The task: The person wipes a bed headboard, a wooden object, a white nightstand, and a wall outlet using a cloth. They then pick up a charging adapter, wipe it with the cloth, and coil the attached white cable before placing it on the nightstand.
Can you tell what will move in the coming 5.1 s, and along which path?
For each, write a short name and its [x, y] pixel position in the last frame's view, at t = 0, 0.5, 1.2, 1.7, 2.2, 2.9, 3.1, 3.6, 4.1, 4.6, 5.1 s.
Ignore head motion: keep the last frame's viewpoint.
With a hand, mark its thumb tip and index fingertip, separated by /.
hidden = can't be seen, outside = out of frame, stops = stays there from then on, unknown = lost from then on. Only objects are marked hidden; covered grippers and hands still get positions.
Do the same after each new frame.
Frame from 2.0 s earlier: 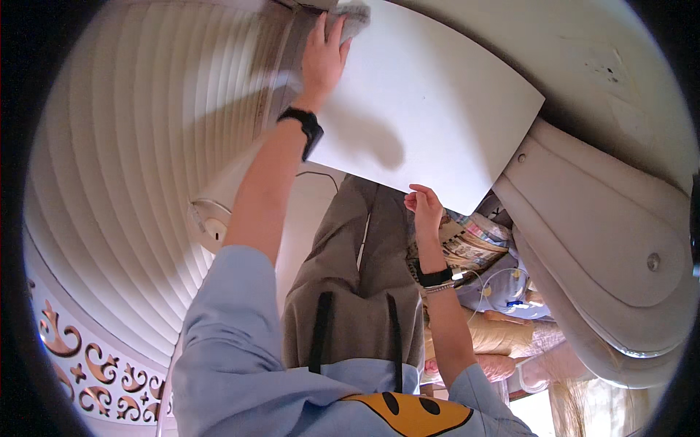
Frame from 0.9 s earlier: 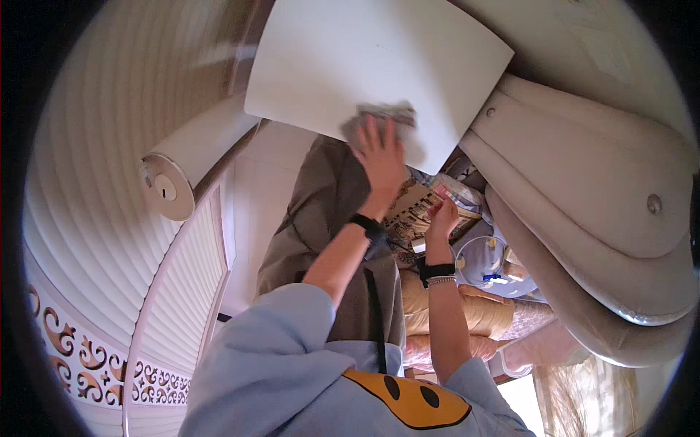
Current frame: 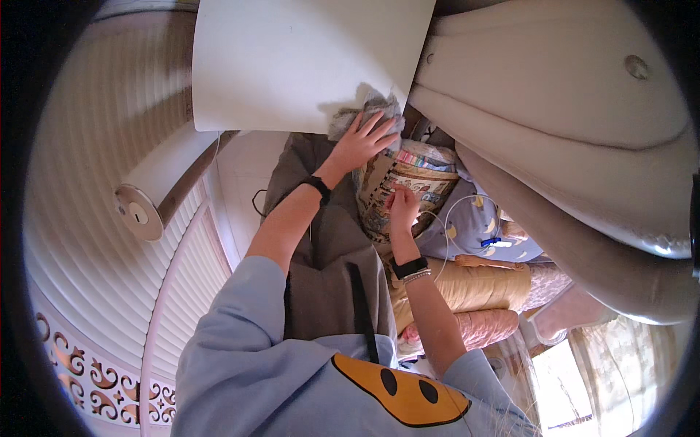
grey cleaning cloth: [370, 118] [304, 132] outside outside outside outside outside outside outside outside outside
left hand: [377, 145]/[393, 133] [299, 143]/[307, 122] [286, 23]/[324, 30] [267, 59]/[289, 66] [272, 67]/[294, 77] [274, 73]/[293, 80] [284, 75]/[301, 82] [283, 76]/[297, 81] outside outside outside
right hand: [399, 186]/[391, 185] [366, 158]/[360, 149] outside outside outside outside outside outside outside outside outside

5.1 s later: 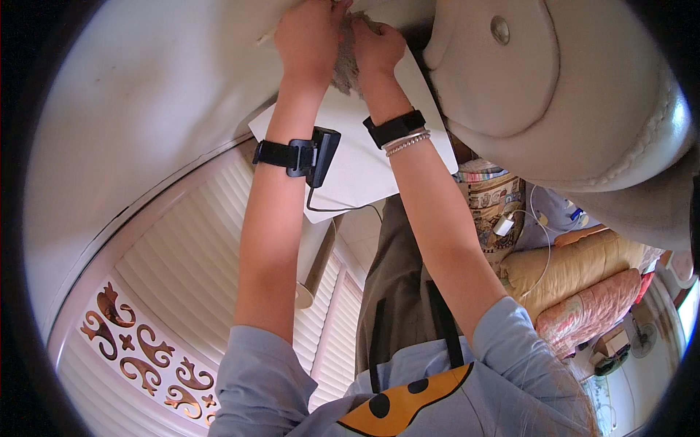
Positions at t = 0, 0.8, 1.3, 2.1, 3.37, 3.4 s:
grey cleaning cloth: [347, 57] [346, 47] [353, 56] [354, 31] [374, 23] [372, 24]
left hand: [338, 5]/[327, 16] [347, 3]/[328, 14] [343, 6]/[326, 20] [347, 7]/[329, 28] stops
right hand: [354, 18]/[362, 27] [346, 12]/[355, 17] [346, 14]/[354, 16] [359, 21]/[365, 18] [394, 6]/[400, 0] [394, 5]/[399, 4]

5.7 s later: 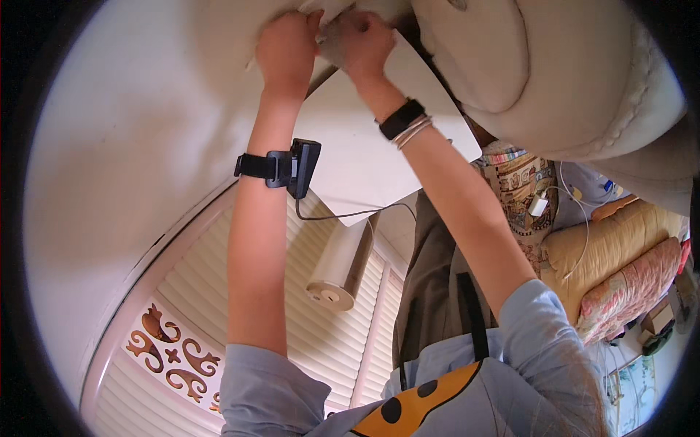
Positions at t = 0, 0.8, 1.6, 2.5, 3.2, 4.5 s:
grey cleaning cloth: [334, 42] [351, 31] [349, 8] [335, 21] [321, 81] [353, 66]
left hand: [321, 15]/[312, 36] [317, 18]/[312, 43] [319, 20]/[316, 40] [337, 128]/[336, 147] [357, 176]/[364, 193] [362, 202]/[372, 216]
right hand: [342, 16]/[349, 17] [361, 6]/[368, 0] outside [326, 24]/[328, 8] [315, 59]/[315, 49] [352, 59]/[338, 47]

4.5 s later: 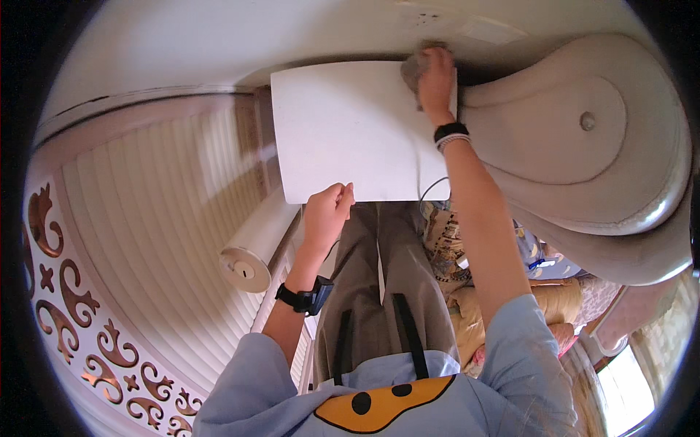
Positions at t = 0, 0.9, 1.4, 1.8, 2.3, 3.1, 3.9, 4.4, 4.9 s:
grey cleaning cloth: [417, 70] [353, 139] [404, 91] [424, 156] [410, 122] [390, 186] [460, 131] [499, 131] [483, 104]
left hand: [351, 185]/[349, 204] [338, 196]/[340, 209] [323, 199]/[329, 211] [314, 207]/[322, 219] [313, 225]/[321, 235] [337, 229]/[342, 238] [458, 110]/[458, 109] [502, 133]/[500, 117] [490, 91]/[480, 77]
right hand: [420, 65]/[423, 49] [341, 160]/[349, 131] [388, 93]/[398, 71] [418, 160]/[440, 143] [401, 112]/[427, 101] [392, 201]/[373, 189] [490, 211]/[473, 196] [463, 238]/[451, 232] [466, 236]/[455, 238]

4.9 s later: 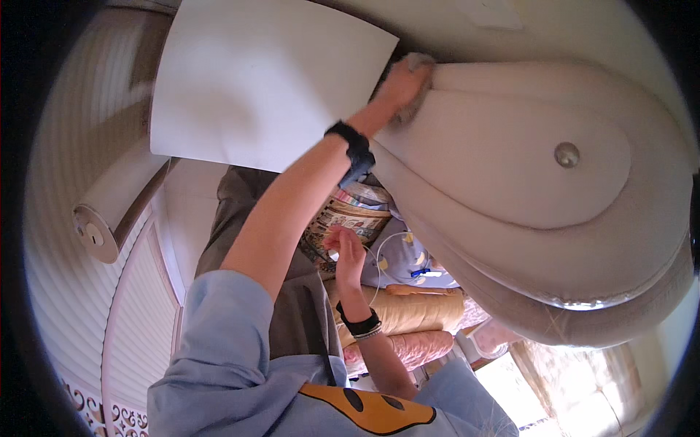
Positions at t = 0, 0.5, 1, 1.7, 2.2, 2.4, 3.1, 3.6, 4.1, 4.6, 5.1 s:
grey cleaning cloth: [413, 87] [625, 173] [414, 157] [483, 313] [664, 224] [656, 231] [651, 303] stops
left hand: [430, 76]/[425, 58] [645, 248]/[679, 183] [440, 147]/[440, 110] [483, 299]/[554, 285] [649, 252]/[677, 215] [643, 253]/[669, 225] [499, 329]/[526, 323] [434, 332]/[455, 326] [422, 273]/[433, 263] [421, 233]/[441, 209] [436, 253]/[459, 260]
right hand: [344, 231]/[331, 229] [331, 247]/[322, 245] [321, 252]/[314, 250] [314, 252]/[299, 248] [304, 306]/[302, 294] [292, 313]/[287, 305] [304, 324]/[292, 325] [302, 310]/[288, 304] [284, 318]/[280, 302] [370, 302]/[362, 290] [427, 282]/[425, 272]

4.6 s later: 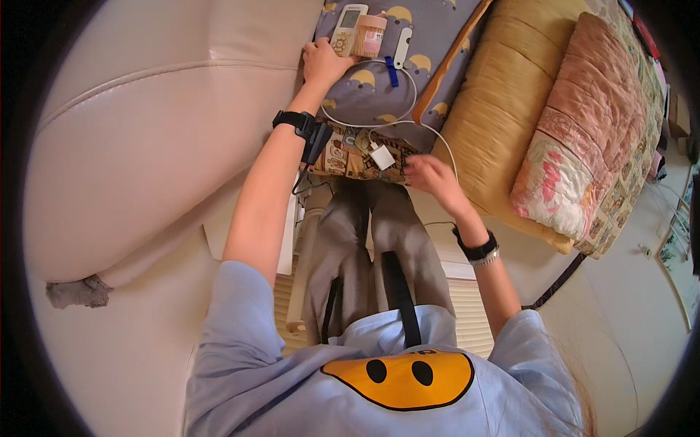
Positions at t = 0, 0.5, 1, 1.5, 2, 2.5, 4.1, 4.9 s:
small pink lidded jar: [370, 36] [378, 34] [375, 130] [321, 197] [276, 223] [234, 209] hidden [139, 301]
white charging adapter with cable: [382, 157] [382, 157] [382, 157] [382, 157] [382, 157] [382, 157] [393, 147] [291, 282]
left hand: [357, 59]/[323, 39] [373, 42]/[376, 5] [372, 147]/[366, 103] [318, 196]/[312, 171] [271, 224]/[274, 205] [240, 210]/[226, 203] [241, 213]/[228, 213] [92, 286]/[69, 288]
right hand: [417, 162]/[409, 161] [418, 59]/[409, 54] [369, 130]/[370, 97] [317, 214]/[322, 179] [278, 238]/[262, 216] [264, 230]/[239, 205] [386, 156]/[404, 140] [292, 295]/[286, 248]

